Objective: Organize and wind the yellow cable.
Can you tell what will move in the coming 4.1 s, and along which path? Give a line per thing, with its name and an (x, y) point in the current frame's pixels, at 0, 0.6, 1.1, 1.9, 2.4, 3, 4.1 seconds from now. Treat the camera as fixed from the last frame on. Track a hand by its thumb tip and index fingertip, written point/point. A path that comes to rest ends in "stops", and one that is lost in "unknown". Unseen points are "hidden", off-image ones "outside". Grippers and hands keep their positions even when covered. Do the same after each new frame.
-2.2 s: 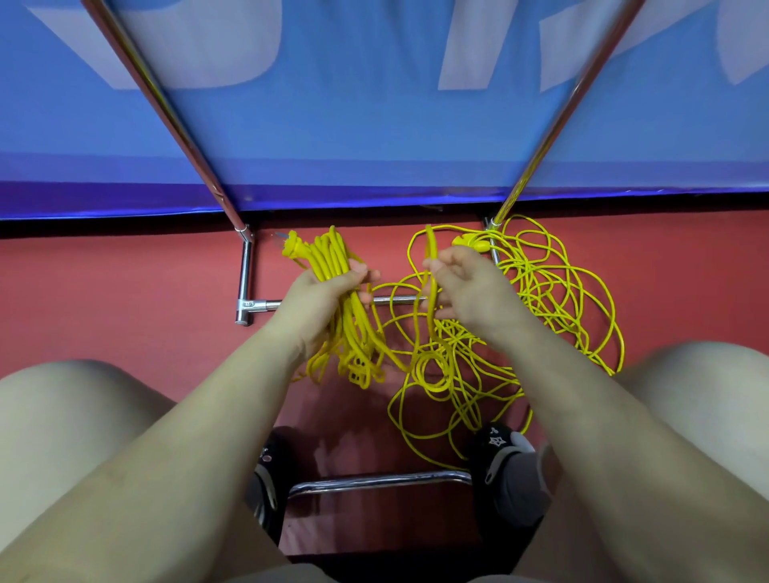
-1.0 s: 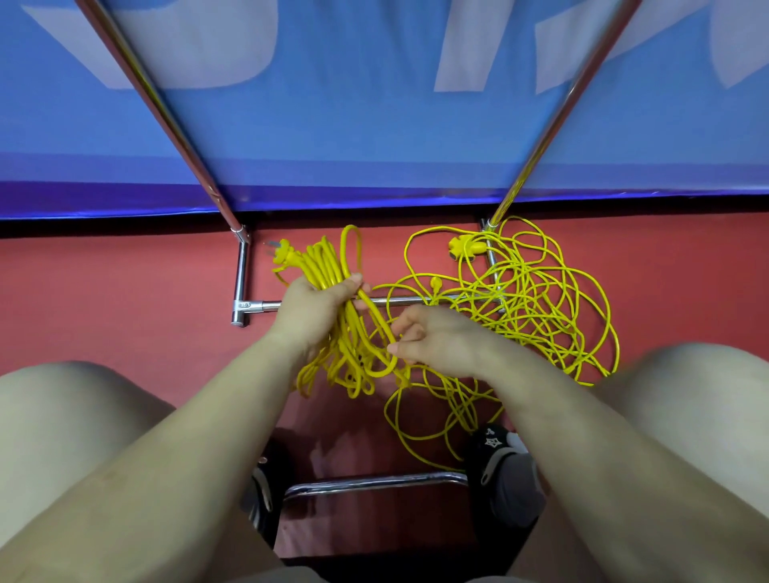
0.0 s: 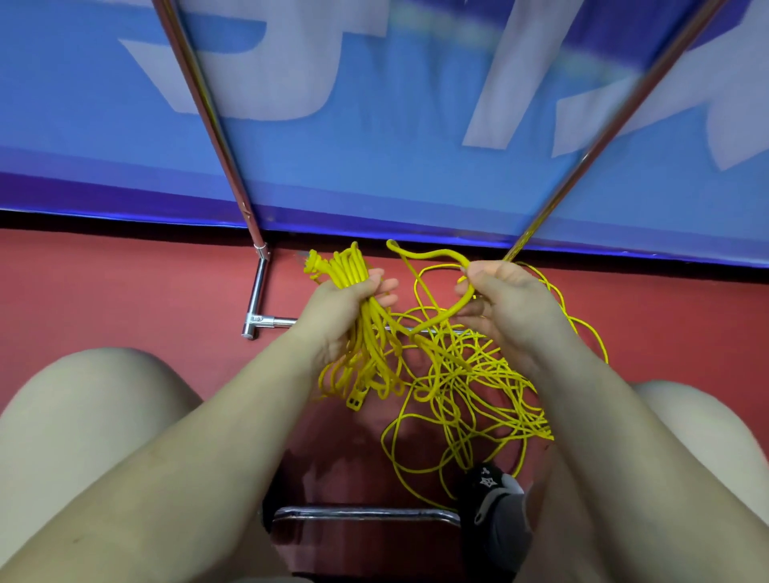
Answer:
yellow extension cable: (367, 319) (365, 310) (334, 284) (369, 284) (403, 312) (373, 322) (403, 323)
left hand: (379, 278)/(387, 273) (364, 257)/(373, 254) (310, 227)/(320, 222) (399, 287)/(405, 284) (426, 324)/(425, 330) (389, 270)/(389, 290) (427, 313)/(431, 306)
right hand: (465, 270)/(462, 270) (423, 320)/(417, 329) (432, 344)/(452, 364) (466, 270)/(466, 275) (464, 266)/(462, 274) (424, 343)/(425, 341) (467, 265)/(459, 270)

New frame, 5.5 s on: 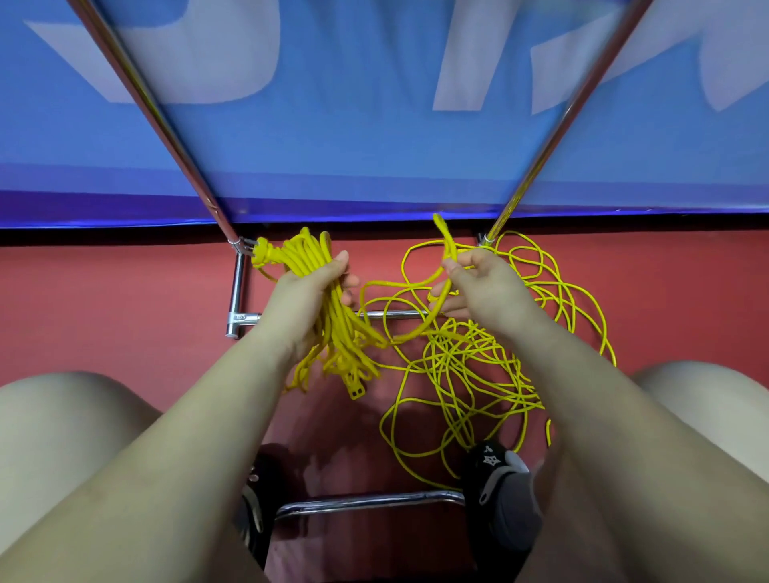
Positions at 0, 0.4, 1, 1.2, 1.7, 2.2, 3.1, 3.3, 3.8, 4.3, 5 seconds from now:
yellow extension cable: (333, 313) (361, 310) (369, 328) (368, 328) (368, 327) (342, 320) (191, 269) (256, 272) (386, 369) (327, 385) (300, 361)
left hand: (348, 256)/(351, 273) (385, 309)/(391, 311) (387, 296)/(399, 296) (388, 296)/(400, 294) (388, 290)/(396, 286) (358, 277)/(366, 281) (248, 276)/(248, 275) (308, 274)/(310, 272) (433, 288)/(451, 289) (349, 251)/(383, 289) (317, 232)/(346, 266)
right hand: (444, 259)/(445, 263) (443, 255)/(441, 262) (415, 263)/(416, 262) (401, 281)/(410, 278) (403, 284)/(393, 285) (376, 346)/(397, 350) (479, 227)/(488, 253) (461, 163)/(469, 189) (486, 47)/(493, 78) (405, 225)/(422, 266) (403, 344)/(419, 390)

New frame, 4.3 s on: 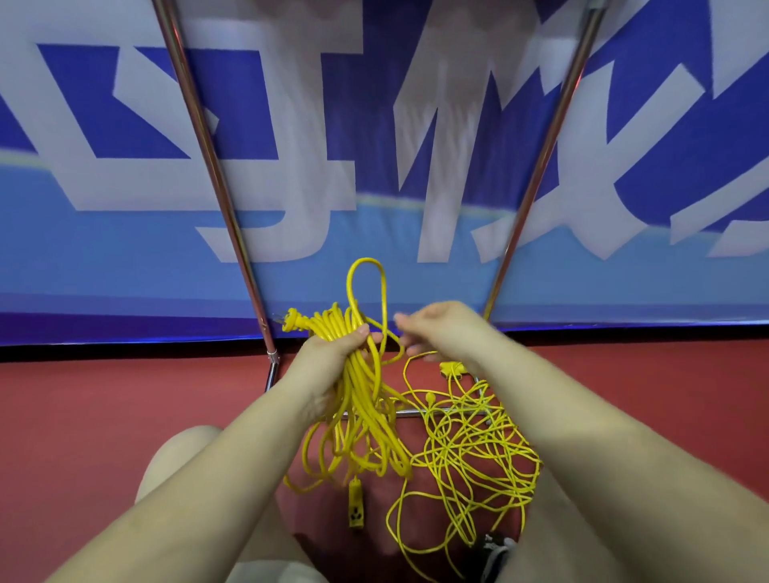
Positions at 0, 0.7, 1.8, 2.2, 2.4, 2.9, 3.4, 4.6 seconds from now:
yellow extension cable: (358, 387) (345, 380) (364, 386) (353, 392) (343, 401) (340, 388) (302, 354) (331, 380)
left hand: (369, 328)/(383, 340) (355, 321)/(368, 333) (382, 356)/(383, 352) (373, 352)/(378, 354) (355, 346)/(366, 350) (351, 328)/(356, 334) (298, 280)/(302, 285) (353, 333)/(348, 343)
right hand: (392, 315)/(399, 333) (393, 373)/(402, 398) (394, 261)/(405, 267) (389, 271)/(392, 281) (373, 377)/(375, 381) (373, 393)/(399, 419) (443, 415)/(450, 421) (388, 310)/(401, 322)

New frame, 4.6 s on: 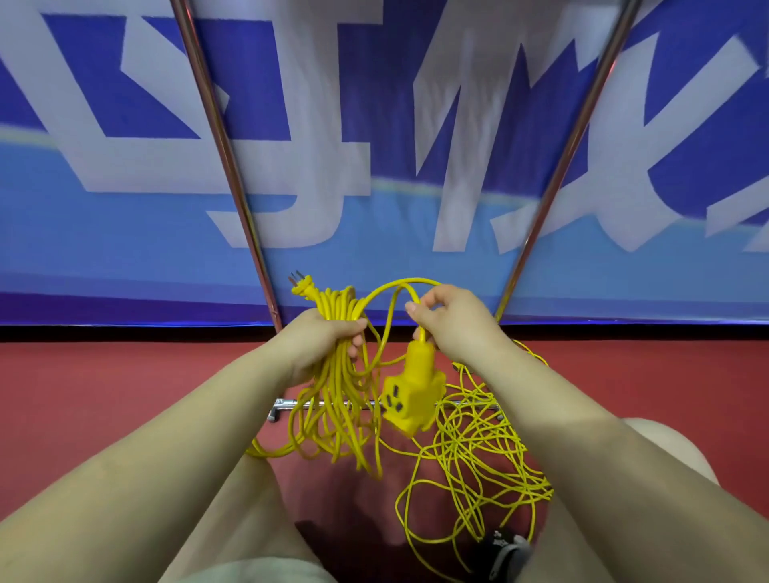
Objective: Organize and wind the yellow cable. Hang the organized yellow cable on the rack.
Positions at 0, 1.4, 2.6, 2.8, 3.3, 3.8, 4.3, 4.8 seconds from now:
yellow extension cable: (342, 373) (335, 377) (370, 367) (379, 355) (408, 297) (393, 297) (384, 277) (403, 234)
left hand: (366, 324)/(362, 335) (352, 299)/(357, 306) (384, 358)/(390, 355) (377, 344)/(373, 340) (389, 252)/(358, 216) (372, 223)/(372, 213) (408, 184)/(406, 172) (368, 144)/(345, 102)
right hand: (404, 301)/(417, 314) (371, 336)/(362, 332) (396, 344)/(404, 315) (398, 325)/(411, 306) (419, 238)/(414, 215) (468, 248)/(458, 232) (422, 186)/(424, 148) (413, 135)/(418, 109)

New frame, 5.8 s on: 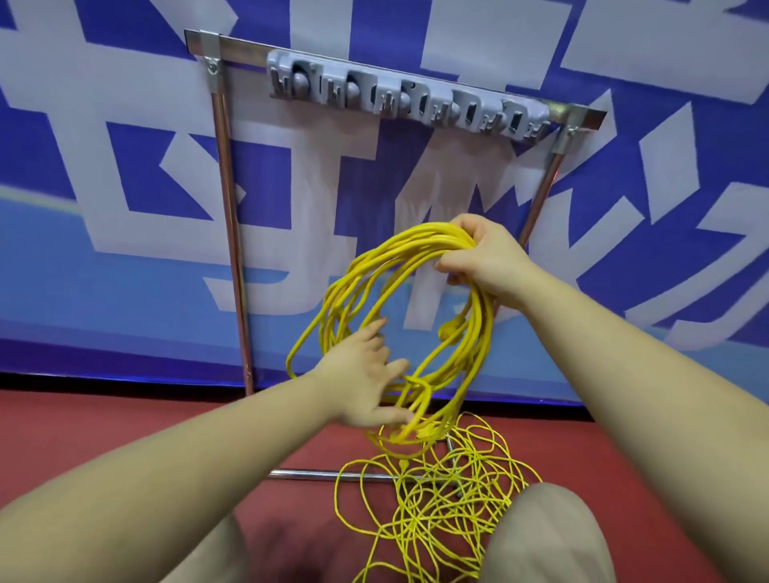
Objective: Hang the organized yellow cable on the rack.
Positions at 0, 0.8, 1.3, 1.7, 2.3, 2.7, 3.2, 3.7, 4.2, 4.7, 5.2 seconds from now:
yellow extension cable: (408, 325) (393, 322) (385, 328) (376, 317) (313, 209) (289, 162) (295, 168) (299, 170) (296, 174) (301, 158) (301, 158)
left hand: (415, 419)/(404, 357) (360, 372)/(372, 352) (378, 285)/(313, 195) (364, 273)/(364, 264) (288, 119)/(277, 91) (268, 77)/(259, 56) (269, 76)/(272, 80) (266, 53)/(272, 80) (275, 60)/(272, 76) (285, 100)/(280, 37) (406, 231)/(415, 184)
right hand: (436, 265)/(441, 247) (426, 268)/(423, 253) (407, 266)/(403, 247) (403, 238)/(396, 220) (351, 107)/(353, 65) (328, 66)/(330, 33) (333, 88)/(338, 65) (337, 77)/(336, 64) (335, 95)/(337, 77) (347, 156)/(354, 94) (426, 250)/(439, 187)

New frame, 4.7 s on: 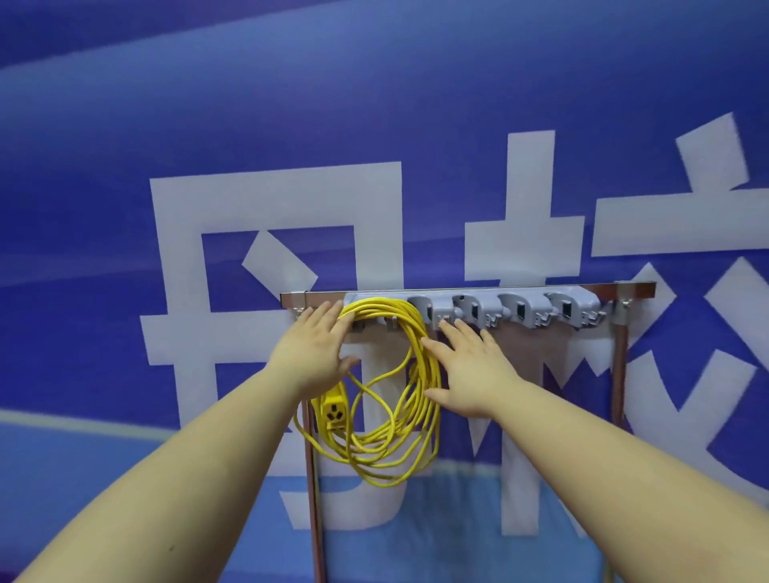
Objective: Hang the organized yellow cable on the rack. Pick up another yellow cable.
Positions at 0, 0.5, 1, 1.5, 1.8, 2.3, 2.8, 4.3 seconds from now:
left hand: (362, 348)/(354, 301) (496, 460)/(491, 400) (534, 582)/(522, 530) outside outside outside outside outside
right hand: (421, 387)/(419, 330) (524, 479)/(518, 400) outside/(596, 542) outside outside outside outside outside

